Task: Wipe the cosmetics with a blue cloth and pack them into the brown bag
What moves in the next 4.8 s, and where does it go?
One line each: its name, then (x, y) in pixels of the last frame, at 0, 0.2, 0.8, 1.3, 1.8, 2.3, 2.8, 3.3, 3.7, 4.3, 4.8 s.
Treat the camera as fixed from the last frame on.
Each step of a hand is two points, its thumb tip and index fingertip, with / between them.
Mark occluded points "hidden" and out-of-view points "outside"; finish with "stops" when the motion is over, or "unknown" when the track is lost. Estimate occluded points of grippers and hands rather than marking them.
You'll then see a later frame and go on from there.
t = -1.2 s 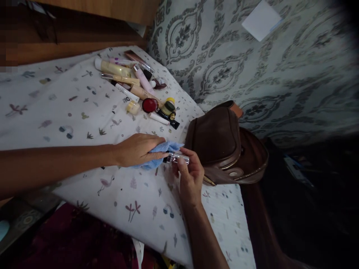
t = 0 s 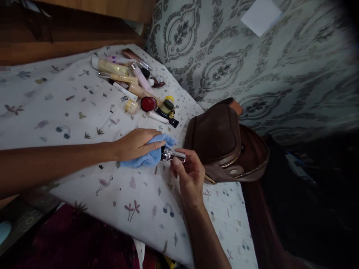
blue cloth: (150, 155) (150, 155) (147, 157) (146, 158) (145, 160) (150, 159) (172, 156) (155, 151) (163, 158) (162, 152) (164, 160)
dark bottle with silver cap: (165, 154) (166, 154) (166, 153) (173, 154) (176, 153) (179, 153) (181, 160) (170, 158) (173, 168) (176, 157) (180, 134)
left hand: (167, 142)/(157, 148) (166, 144)/(155, 151) (166, 142)/(154, 149) (159, 169)/(159, 153) (161, 165)/(153, 154) (167, 150)/(151, 153) (204, 145)/(197, 139) (183, 124)/(168, 136) (195, 127)/(176, 134) (187, 121)/(169, 129) (187, 140)/(176, 139)
right hand: (174, 157)/(175, 153) (175, 157)/(176, 150) (173, 157)/(176, 153) (182, 152)/(180, 152) unknown

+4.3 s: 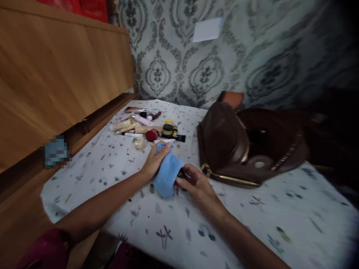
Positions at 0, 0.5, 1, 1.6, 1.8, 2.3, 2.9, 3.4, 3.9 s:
blue cloth: (167, 173) (175, 180) (178, 188) (179, 185) (176, 187) (181, 190) (203, 183) (240, 169) (240, 169)
dark bottle with silver cap: (180, 174) (179, 153) (192, 166) (201, 171) (200, 171) (212, 170) (261, 179) outside (273, 125)
left hand: (172, 143)/(168, 153) (184, 155)/(181, 157) (193, 176)/(186, 167) (192, 183)/(188, 171) (192, 182)/(184, 172) (193, 176)/(181, 176) (208, 158)/(212, 160) (232, 151)/(261, 146) (234, 152)/(260, 145)
right hand: (174, 176)/(176, 170) (181, 172)/(186, 169) (190, 169)/(192, 162) (201, 161)/(202, 161) (207, 159)/(206, 157) (206, 159)/(205, 160) (251, 178)/(250, 177) outside (261, 119)/(263, 118)

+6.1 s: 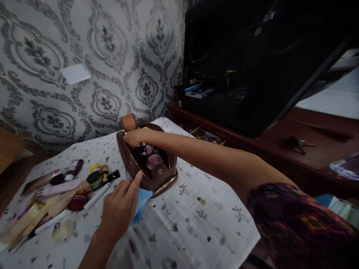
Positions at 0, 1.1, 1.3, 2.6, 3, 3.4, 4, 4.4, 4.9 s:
blue cloth: (141, 204) (138, 210) (130, 216) (90, 213) (98, 208) (100, 217) (97, 212) (97, 213) (75, 207)
slim white tube: (97, 196) (97, 196) (97, 196) (98, 198) (104, 198) (110, 205) (108, 210) (105, 208) (98, 210)
left hand: (136, 187)/(142, 171) (132, 194)/(138, 177) (127, 205)/(126, 189) (84, 218)/(89, 211) (96, 213)/(98, 208) (99, 218)/(105, 212) (95, 214)/(100, 209) (93, 214)/(99, 209) (73, 211)/(79, 200)
right hand: (133, 150)/(129, 148) (141, 135)/(142, 138) (149, 138)/(154, 146) (112, 214)/(106, 216) (117, 208)/(108, 199) (119, 207)/(108, 197) (118, 210)/(110, 210) (116, 211)/(107, 210) (116, 212)/(107, 213)

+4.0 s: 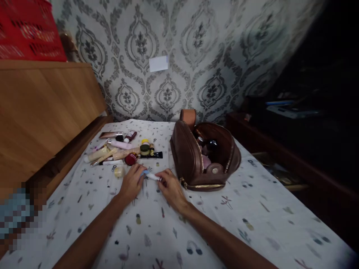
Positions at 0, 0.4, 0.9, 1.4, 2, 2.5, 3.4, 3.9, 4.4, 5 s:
blue cloth: (145, 173) (145, 173) (134, 160) (138, 170) (144, 183) (147, 186) (147, 183) (144, 183) (145, 192) (150, 179)
red jar with gold lid: (131, 159) (131, 159) (131, 158) (132, 157) (153, 181) (154, 182) (156, 181) (154, 181) (154, 185) (164, 188)
left hand: (144, 173)/(148, 172) (143, 172)/(147, 171) (132, 162)/(136, 157) (135, 159)/(131, 153) (147, 169)/(151, 167) (149, 170)/(152, 175) (148, 172)/(153, 169) (146, 167)/(149, 168) (149, 172)/(148, 180) (156, 167)/(155, 163)
right hand: (159, 181)/(154, 177) (159, 180)/(153, 176) (159, 181)/(153, 177) (159, 180)/(153, 176) (149, 189)/(151, 174) (150, 190)/(149, 175) (148, 188)/(152, 169) (150, 188)/(153, 170) (148, 195)/(152, 178) (158, 202)/(158, 176)

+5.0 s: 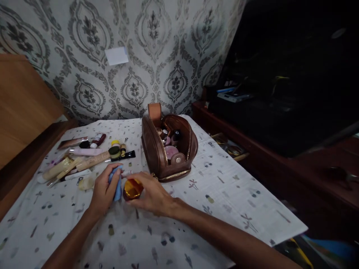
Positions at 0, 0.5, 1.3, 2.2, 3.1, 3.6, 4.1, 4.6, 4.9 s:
blue cloth: (116, 185) (178, 171) (168, 179) (167, 179) (168, 177) (144, 185) (127, 167) (115, 155) (115, 156)
red jar with gold lid: (132, 190) (183, 132) (172, 152) (164, 159) (170, 159) hidden hidden hidden hidden
left hand: (120, 170)/(122, 166) (175, 174)/(176, 154) (156, 186)/(181, 175) (153, 185)/(179, 176) (154, 183)/(180, 173) (142, 187)/(155, 180) (119, 177)/(124, 174) (114, 155)/(113, 145) (115, 158)/(114, 148)
right hand: (126, 206)/(124, 180) (175, 140)/(176, 120) (178, 159)/(169, 156) (170, 163)/(161, 159) (198, 161)/(191, 165) (194, 161)/(183, 169) (158, 168)/(148, 167) (128, 182)/(120, 181) (130, 184)/(121, 184)

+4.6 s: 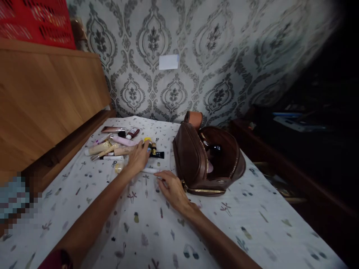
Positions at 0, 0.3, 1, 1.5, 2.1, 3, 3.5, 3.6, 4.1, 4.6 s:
blue cloth: (149, 151) (148, 152) (153, 182) (154, 187) (153, 190) (159, 194) (152, 193) (149, 189) (152, 186) (152, 187)
dark green round jar: (146, 145) (145, 147) (153, 169) (158, 177) (163, 187) (162, 183) (162, 181) (161, 182) (159, 183) (158, 184)
left hand: (149, 150)/(149, 141) (148, 153)/(149, 144) (157, 175)/(157, 163) (155, 174)/(156, 171) (157, 177)/(158, 173) (162, 205)/(170, 178) (152, 186)/(161, 171) (151, 183)/(162, 173) (151, 178)/(160, 171) (152, 178)/(159, 170)
right hand: (159, 180)/(152, 176) (160, 182)/(152, 179) (159, 183)/(155, 167) (155, 188)/(150, 175) (152, 189)/(150, 179) (157, 187)/(151, 174) (152, 187)/(152, 177) (151, 189)/(151, 175) (153, 189)/(152, 178) (152, 190)/(152, 174)

